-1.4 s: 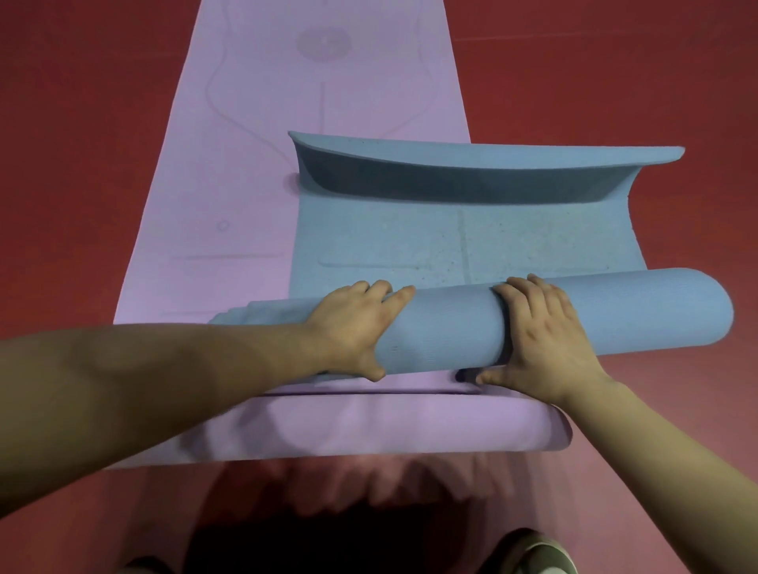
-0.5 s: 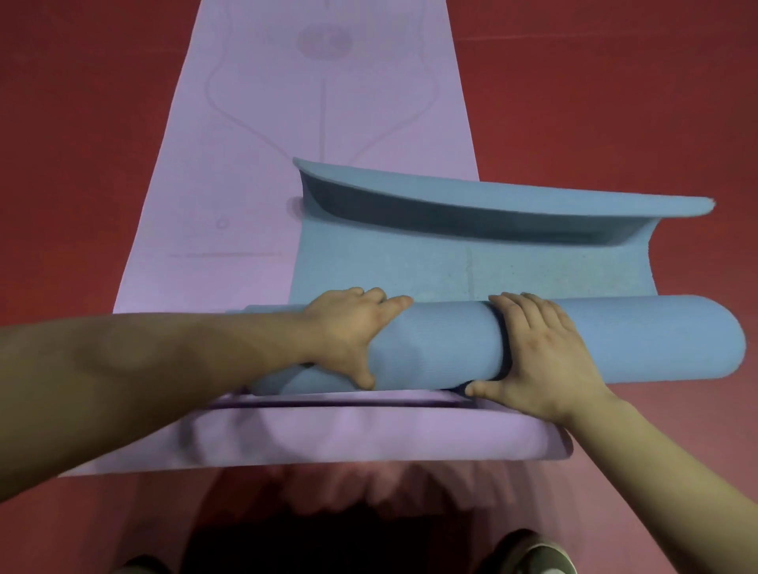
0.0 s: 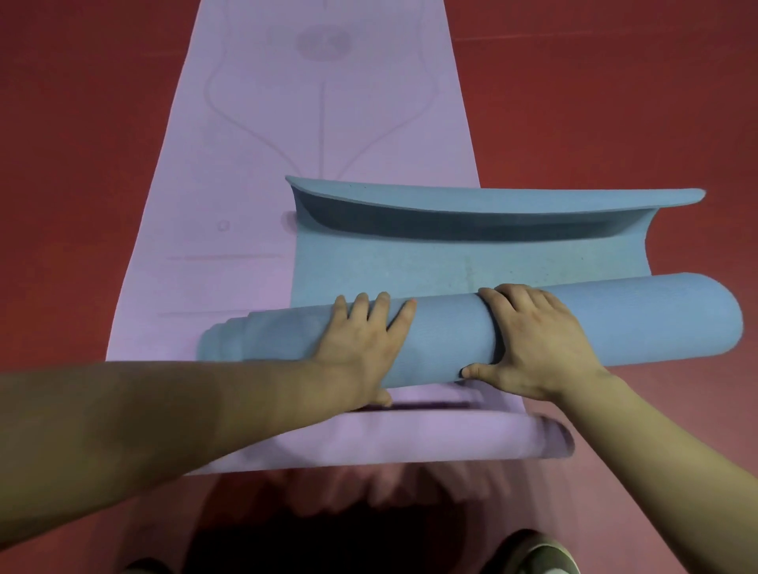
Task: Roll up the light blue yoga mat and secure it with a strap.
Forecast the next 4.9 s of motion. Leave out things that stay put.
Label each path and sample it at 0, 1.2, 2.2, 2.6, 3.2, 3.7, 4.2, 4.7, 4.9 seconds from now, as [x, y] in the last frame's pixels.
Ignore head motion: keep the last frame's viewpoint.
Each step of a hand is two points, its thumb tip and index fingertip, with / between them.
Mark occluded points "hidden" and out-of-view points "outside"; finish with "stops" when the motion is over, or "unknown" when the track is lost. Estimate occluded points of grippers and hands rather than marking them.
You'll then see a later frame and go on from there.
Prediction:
light blue yoga mat: [474, 310] [488, 319] [471, 318] [467, 313] [465, 319] [465, 312] [464, 296] [459, 296] [453, 299]
left hand: [393, 393]/[409, 294] [378, 361]/[411, 282] [396, 376]/[409, 279] [389, 357]/[410, 278] [385, 372]/[408, 282] [380, 350]/[396, 274] [373, 341]/[397, 259] [377, 329]/[400, 264] [376, 335]/[403, 250]
right hand: [462, 371]/[485, 294] [466, 374]/[488, 295] [466, 368]/[488, 288] [466, 374]/[493, 284] [464, 367]/[488, 281] [463, 366]/[477, 283] [450, 352]/[474, 263] [457, 326]/[451, 256] [447, 324]/[437, 256]

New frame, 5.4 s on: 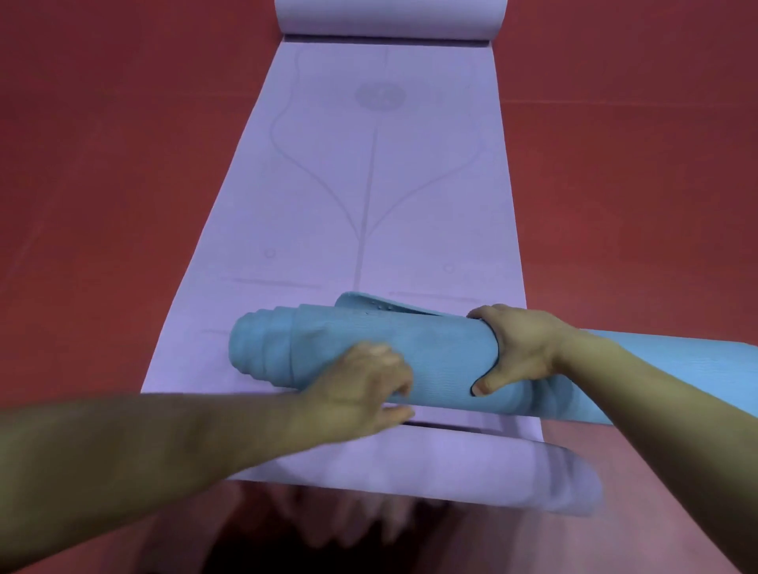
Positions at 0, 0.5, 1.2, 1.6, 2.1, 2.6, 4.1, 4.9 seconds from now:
light blue yoga mat: [486, 361] [415, 257] outside hidden hidden hidden hidden outside
left hand: [408, 410]/[401, 390] [396, 264]/[369, 270] unknown
right hand: [473, 391]/[463, 325] [460, 314]/[475, 226] outside unknown

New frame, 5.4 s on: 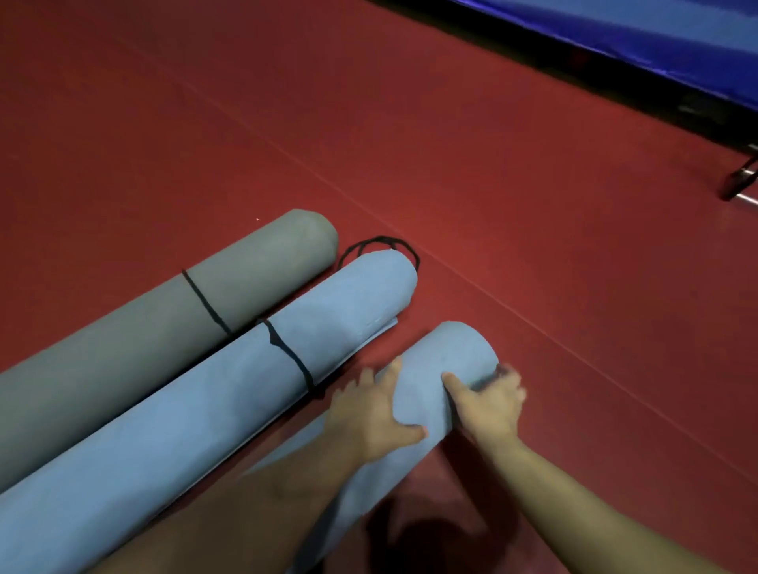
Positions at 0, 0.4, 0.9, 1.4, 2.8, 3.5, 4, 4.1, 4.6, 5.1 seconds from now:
light blue yoga mat: [373, 456] [370, 435] [351, 451] [347, 460] [610, 372] [646, 536] [573, 423] [562, 408] [559, 384] [551, 398]
black elastic loop strap: [391, 245] [391, 245] [401, 254] [431, 265] outside [676, 162] [660, 143] [648, 147] [641, 147] [628, 160]
left hand: [426, 429]/[395, 355] [416, 415]/[390, 345] [411, 416]/[386, 345] [420, 425]/[386, 347] [704, 511]/[575, 134] unknown
right hand: [443, 376]/[492, 369] [437, 300]/[430, 280] [413, 297]/[411, 290] [453, 273]/[457, 284] unknown

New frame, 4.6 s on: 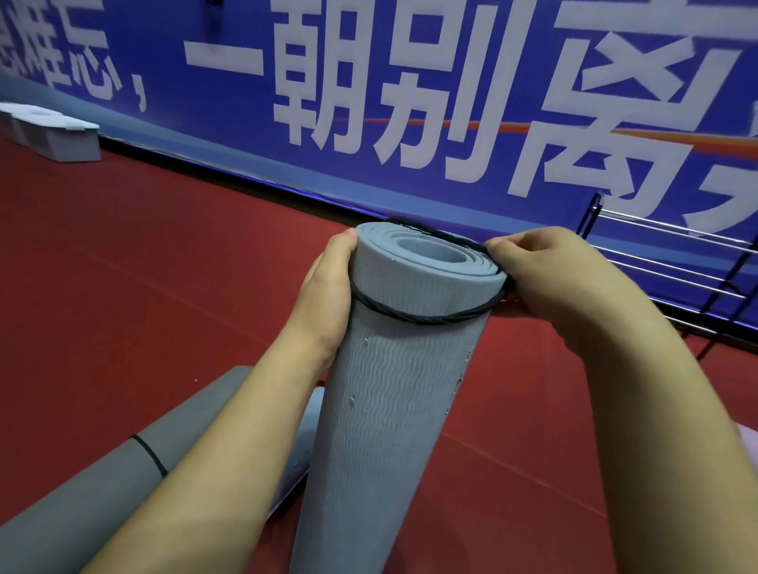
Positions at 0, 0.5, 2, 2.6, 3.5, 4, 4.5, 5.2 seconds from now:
light blue yoga mat: [385, 408] [383, 411] [381, 411] [390, 409] [376, 400] [378, 391] [375, 393] [371, 393]
black elastic loop strap: [424, 318] [423, 323] [420, 320] [429, 327] [391, 349] [392, 367] [388, 381] [371, 414]
left hand: [356, 230]/[403, 241] [355, 229]/[390, 224] [361, 252]/[390, 248] [363, 260]/[378, 265] [355, 341]/[355, 292] [373, 375]/[352, 295] [370, 378]/[350, 311] [359, 407]/[348, 328]
right hand: [491, 240]/[478, 275] [516, 244]/[501, 254] [450, 280]/[429, 276] [459, 254]/[463, 260] [436, 354]/[413, 300] [433, 356]/[420, 301] [431, 338]/[430, 293] [380, 438]/[396, 380]

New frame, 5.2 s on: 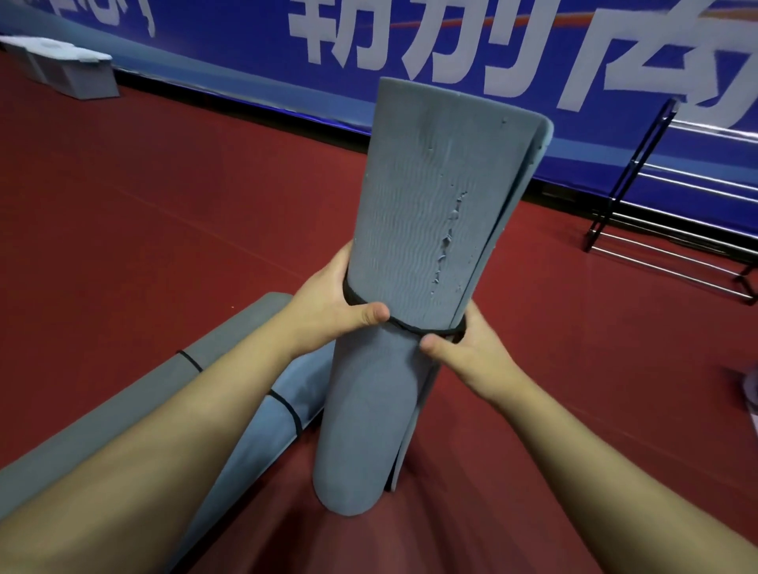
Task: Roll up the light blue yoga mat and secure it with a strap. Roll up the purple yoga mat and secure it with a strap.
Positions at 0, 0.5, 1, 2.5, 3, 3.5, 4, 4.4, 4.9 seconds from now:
light blue yoga mat: [405, 302] [402, 296] [402, 304] [339, 511] [333, 494] [333, 503] stops
black elastic loop strap: [405, 325] [400, 337] [402, 361] [365, 450] [377, 465] [366, 454] stops
left hand: [395, 305]/[380, 236] [392, 309]/[364, 249] [389, 334]/[347, 251] [358, 466]/[344, 415] [360, 468]/[353, 431] outside unknown
right hand: [416, 342]/[431, 292] [411, 328]/[431, 280] [442, 328]/[449, 270] [357, 458]/[367, 478] [367, 511]/[416, 496] unknown

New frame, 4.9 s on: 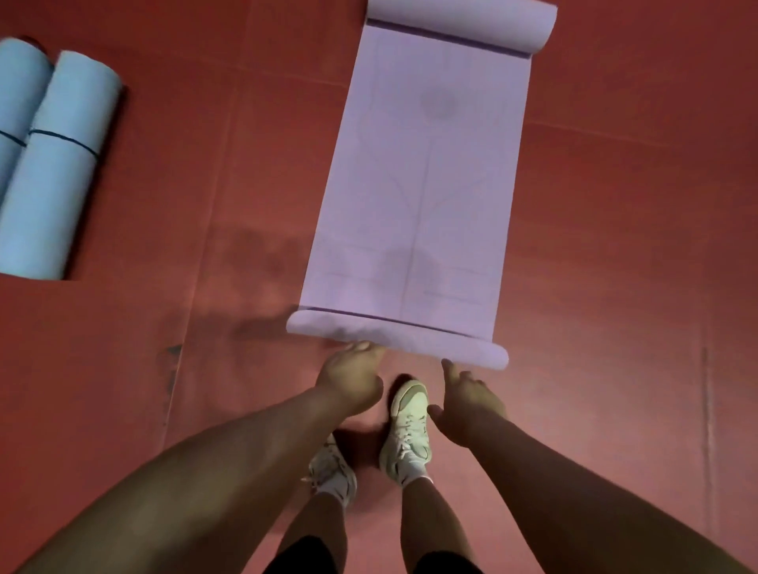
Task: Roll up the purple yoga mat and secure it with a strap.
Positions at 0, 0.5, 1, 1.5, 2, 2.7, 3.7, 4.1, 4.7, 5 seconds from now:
purple yoga mat: [424, 189] [424, 189] [413, 217] [411, 224] [408, 230] [411, 227] [413, 221] stops
left hand: [371, 377]/[385, 342] [402, 364]/[405, 344] [386, 352]/[394, 331] [387, 363]/[390, 348] [376, 369]/[386, 350] [371, 356]/[367, 339] [369, 343]/[359, 333] [364, 344]/[360, 329] [377, 335]/[372, 328] [373, 337]/[369, 326]
right hand: [428, 401]/[446, 355] [444, 388]/[455, 348] [415, 351]/[407, 329] [419, 365]/[416, 340] [418, 370]/[419, 355] [423, 363]/[429, 357] [426, 343]/[431, 341] [427, 355]/[435, 341] [439, 345]/[445, 340] [438, 343]/[444, 339]

